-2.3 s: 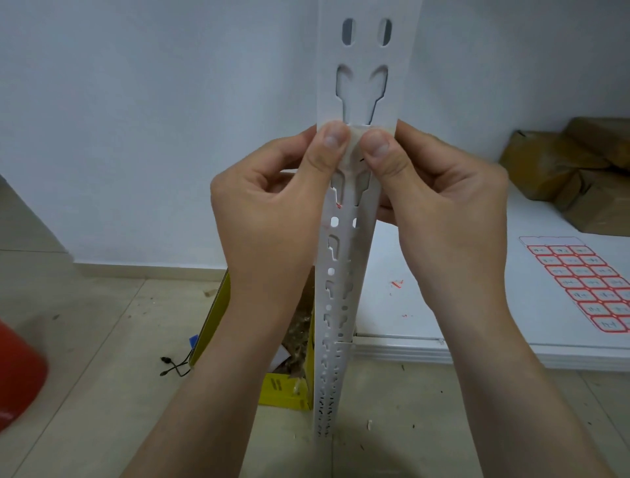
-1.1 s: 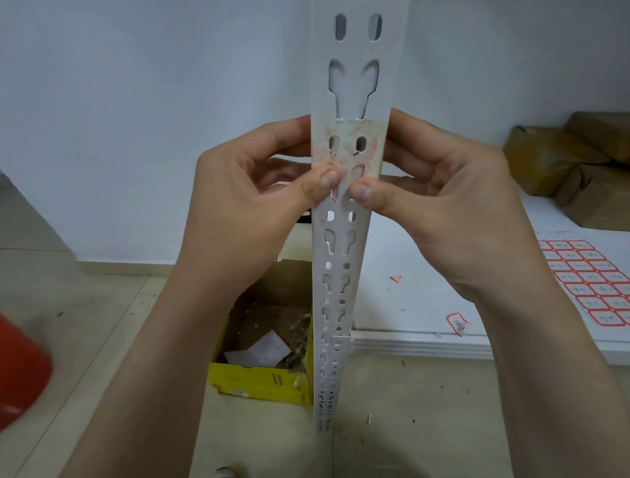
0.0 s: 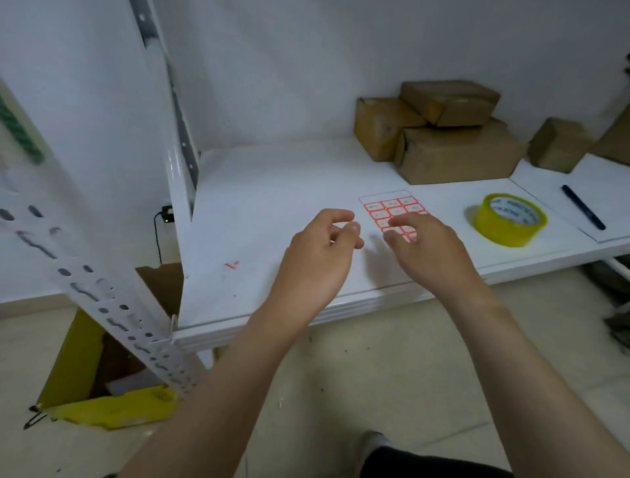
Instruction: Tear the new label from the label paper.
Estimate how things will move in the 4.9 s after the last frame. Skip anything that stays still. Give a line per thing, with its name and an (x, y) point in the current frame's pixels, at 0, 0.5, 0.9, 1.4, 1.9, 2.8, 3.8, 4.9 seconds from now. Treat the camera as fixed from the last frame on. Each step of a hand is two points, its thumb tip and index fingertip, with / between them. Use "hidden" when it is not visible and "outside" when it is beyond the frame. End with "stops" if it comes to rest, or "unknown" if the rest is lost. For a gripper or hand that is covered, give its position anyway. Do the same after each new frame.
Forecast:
sheet of red-bordered labels: (394, 212) (394, 212) (392, 230) (388, 247) (389, 246) (308, 204) (347, 242) (348, 251)
red-bordered label marked 14-1: hidden hidden hidden hidden hidden (267, 166) (340, 177) hidden
left hand: (355, 220)/(360, 214) (372, 236)/(375, 219) (347, 240)/(353, 223) (336, 235)/(345, 217) (315, 237)/(325, 223) (275, 191)/(280, 187) (319, 187)/(334, 188) (331, 194)/(341, 185)
right hand: (387, 230)/(387, 221) (423, 239)/(430, 240) (361, 279)/(372, 250) (363, 299)/(367, 270) (373, 298)/(367, 250) (312, 267)/(328, 253) (340, 191)/(344, 181) (352, 183)/(349, 182)

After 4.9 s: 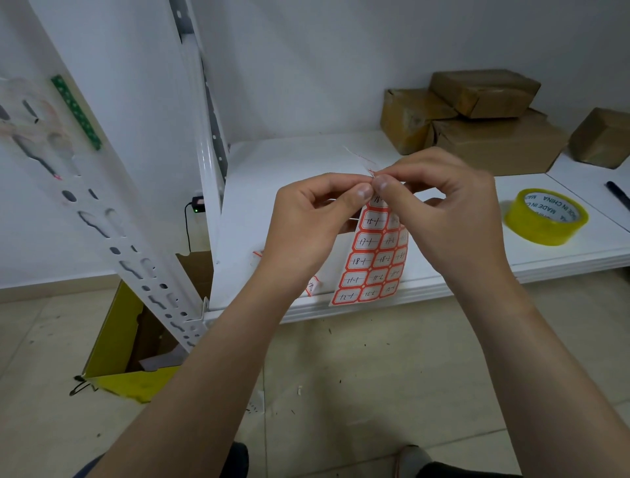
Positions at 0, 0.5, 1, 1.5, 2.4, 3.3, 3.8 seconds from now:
sheet of red-bordered labels: (374, 241) (372, 247) (374, 247) (374, 240) (369, 240) (375, 226) (402, 215)
red-bordered label marked 14-1: hidden hidden hidden (380, 176) (389, 175) (410, 173) (409, 178)
left hand: (359, 185)/(369, 176) (362, 183)/(372, 175) (358, 178)/(370, 173) (358, 178)/(371, 177) (343, 175)/(350, 179) (335, 183)/(346, 184) (348, 180)/(350, 188)
right hand: (381, 174)/(378, 173) (387, 173)/(376, 177) (382, 174)/(378, 174) (390, 171)/(385, 174) (406, 162)/(400, 170) (436, 162)/(423, 169) (430, 171)/(421, 176)

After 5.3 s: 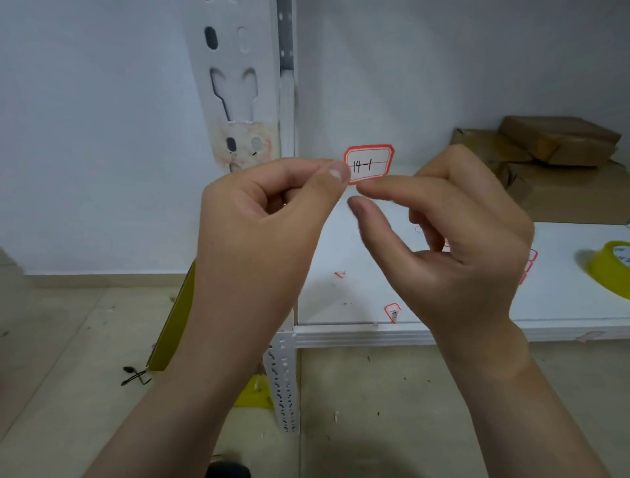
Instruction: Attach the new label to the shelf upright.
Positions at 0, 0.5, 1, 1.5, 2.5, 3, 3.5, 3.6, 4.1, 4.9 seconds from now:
red-bordered label marked 14-1: (368, 163) (316, 166) (252, 159) (226, 149) (235, 150) stops
left hand: (341, 163)/(358, 173) (292, 168)/(308, 186) (233, 158)/(246, 168) (218, 142)/(217, 141) (233, 141)/(233, 145) (236, 138)/(233, 154) (237, 135)/(229, 149) (237, 135)/(230, 147) (234, 135)/(230, 156) (220, 133)/(210, 148)
right hand: (372, 182)/(374, 182) (340, 159)/(338, 164) (284, 160)/(283, 169) (260, 141)/(257, 152) (260, 136)/(261, 140) (263, 134)/(266, 140) stops

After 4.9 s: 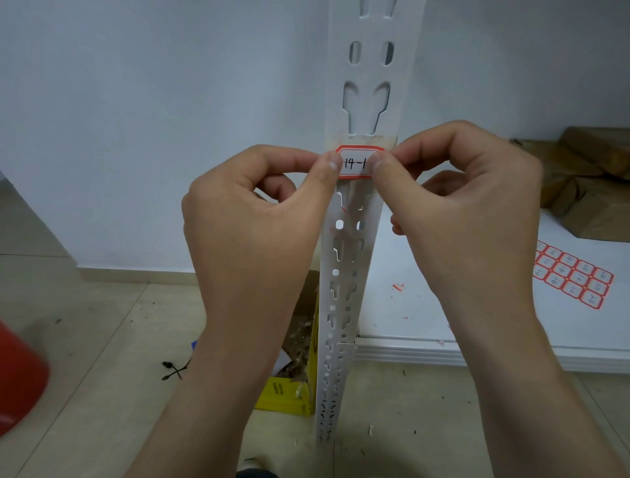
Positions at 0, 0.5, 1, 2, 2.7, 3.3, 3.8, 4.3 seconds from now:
left hand: (342, 146)/(334, 161) (340, 149)/(330, 165) (346, 135)/(324, 109) (334, 163)/(330, 138) (328, 165)/(326, 140) (337, 148)/(331, 141) (330, 143)/(333, 141) (323, 155)/(324, 143)
right hand: (379, 144)/(391, 156) (379, 140)/(392, 154) (373, 133)/(405, 102) (381, 163)/(396, 136) (371, 157)/(393, 136) (370, 144)/(392, 137) (379, 139)/(392, 138) (386, 156)/(394, 145)

